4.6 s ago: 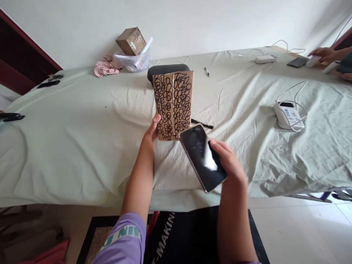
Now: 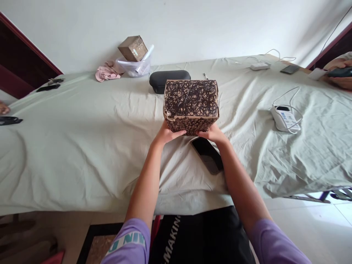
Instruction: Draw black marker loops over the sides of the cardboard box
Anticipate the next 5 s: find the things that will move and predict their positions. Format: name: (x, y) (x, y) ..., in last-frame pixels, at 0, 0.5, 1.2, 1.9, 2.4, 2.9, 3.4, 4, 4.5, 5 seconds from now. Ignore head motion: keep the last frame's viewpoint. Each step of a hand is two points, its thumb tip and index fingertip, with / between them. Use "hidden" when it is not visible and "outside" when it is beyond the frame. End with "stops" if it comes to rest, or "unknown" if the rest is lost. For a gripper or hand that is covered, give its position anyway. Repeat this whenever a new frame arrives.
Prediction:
cardboard box with black loops: (191, 107) (185, 108) (179, 112) (182, 110) (186, 110) (186, 106) (186, 103) stops
black marker pen: hidden hidden hidden hidden hidden hidden (205, 124) (216, 131) (220, 118) (219, 137)
left hand: (187, 133)/(183, 120) (178, 125)/(168, 104) (174, 119)/(151, 98) (165, 116)/(171, 100) (174, 121)/(174, 105) unknown
right hand: (192, 135)/(191, 119) (196, 130)/(201, 101) (197, 129)/(201, 102) (202, 119)/(201, 100) (206, 114)/(201, 106) (199, 126)/(196, 118) (207, 125)/(202, 124) (209, 132)/(204, 123) (211, 115)/(214, 116) (204, 127)/(200, 126)

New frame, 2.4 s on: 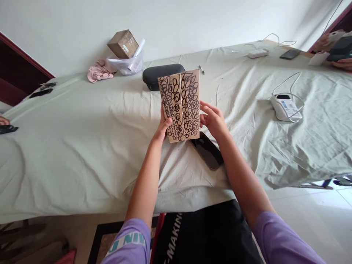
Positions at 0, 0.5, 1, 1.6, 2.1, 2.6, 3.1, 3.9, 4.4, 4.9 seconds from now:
cardboard box with black loops: (180, 106) (180, 102) (180, 98) (179, 97) (180, 97) (181, 96) stops
black marker pen: hidden hidden (203, 119) (213, 125) (216, 111) (216, 131) (217, 133) (230, 113) (211, 114) (219, 108)
right hand: (202, 108)/(196, 100) (196, 122)/(193, 113) (204, 120)/(200, 119) (206, 126)/(201, 118) (206, 109)/(211, 110) (200, 122)/(196, 122) (200, 128)/(198, 131) (213, 107)/(217, 109) (215, 108)/(217, 103) (219, 112)/(219, 105)

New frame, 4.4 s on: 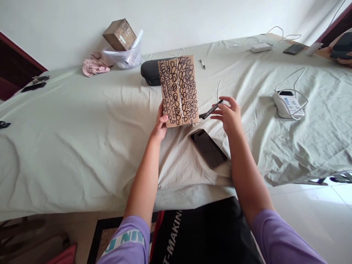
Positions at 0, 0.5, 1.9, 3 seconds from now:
black marker pen: (212, 110) (220, 104) (211, 105) (215, 99)
black marker cap: (202, 115) (202, 115) (203, 101) (217, 84)
right hand: (217, 104)/(219, 99) (220, 108)/(220, 102) (212, 106)/(209, 107) (214, 97)/(211, 103)

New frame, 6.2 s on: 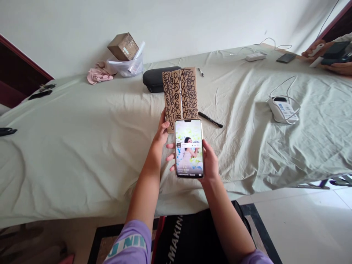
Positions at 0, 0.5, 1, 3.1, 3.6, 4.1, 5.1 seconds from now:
cardboard box with black loops: hidden (181, 100) (180, 101) (182, 125) (191, 106) (181, 110) (186, 103)
black smartphone: (189, 148) (216, 147) stops
right hand: (202, 136)/(182, 136) (220, 136)/(220, 134) (199, 106)/(192, 107) (199, 129)/(184, 125) (193, 128)/(196, 108) (189, 133)/(200, 93) (203, 113)/(194, 107)

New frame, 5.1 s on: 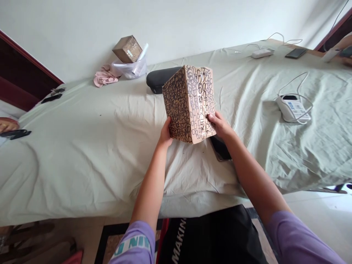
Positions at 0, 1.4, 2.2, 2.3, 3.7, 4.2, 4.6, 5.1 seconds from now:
black smartphone: (221, 148) (221, 148) (220, 135) (219, 129) (200, 143) (215, 135) (213, 141) (211, 143)
right hand: (206, 114)/(198, 108) (212, 120)/(213, 116) (210, 118)/(211, 116) (211, 111)/(210, 107) (207, 126)/(186, 121) (226, 120)/(202, 118) unknown

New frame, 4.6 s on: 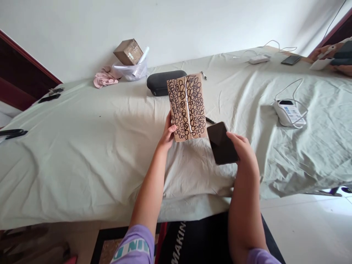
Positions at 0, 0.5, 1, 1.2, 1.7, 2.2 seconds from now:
black smartphone: (214, 144) (212, 146) (212, 152) stops
left hand: (176, 125)/(175, 109) (174, 125)/(174, 110) (158, 115)/(176, 115) (163, 116)/(175, 114) (170, 119)/(176, 117) (171, 118)/(178, 113)

